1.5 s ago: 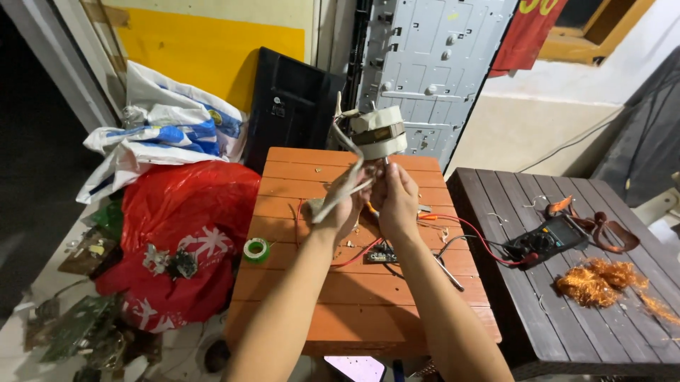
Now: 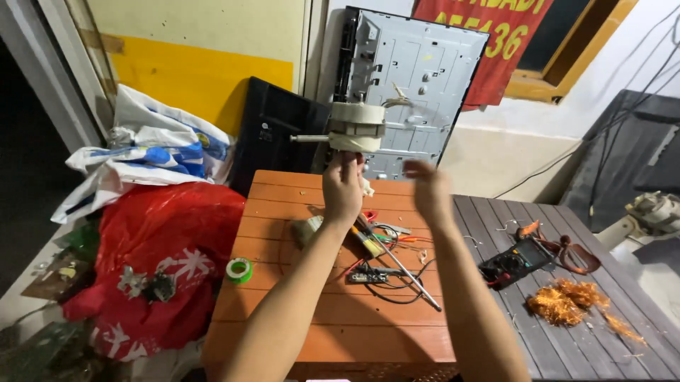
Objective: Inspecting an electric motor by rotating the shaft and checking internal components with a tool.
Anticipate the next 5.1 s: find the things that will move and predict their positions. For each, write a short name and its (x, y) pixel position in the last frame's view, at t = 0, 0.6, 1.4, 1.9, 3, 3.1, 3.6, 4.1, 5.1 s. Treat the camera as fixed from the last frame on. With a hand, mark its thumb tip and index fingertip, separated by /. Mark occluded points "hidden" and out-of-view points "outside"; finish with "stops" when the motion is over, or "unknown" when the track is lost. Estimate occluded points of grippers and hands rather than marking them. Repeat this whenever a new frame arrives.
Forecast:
white electric motor with attached cable: (356, 127) (342, 139) (352, 143) hidden (352, 153) (356, 155) (329, 150) (335, 154) (348, 162)
left hand: (350, 151)/(363, 163) (340, 164)/(342, 160) (350, 170)/(348, 167) (345, 185)/(351, 182) (340, 188)/(342, 192) (344, 188)/(346, 194) (325, 170)/(331, 176) (338, 187)/(340, 177) (330, 174)/(324, 171)
right hand: (419, 179)/(402, 162) (371, 166)/(354, 156) (349, 163)/(338, 147) (321, 152)/(315, 150) (307, 168)/(301, 123) (310, 166)/(308, 124) (417, 186)/(404, 179) (316, 160)/(312, 125) (412, 158)/(407, 153)

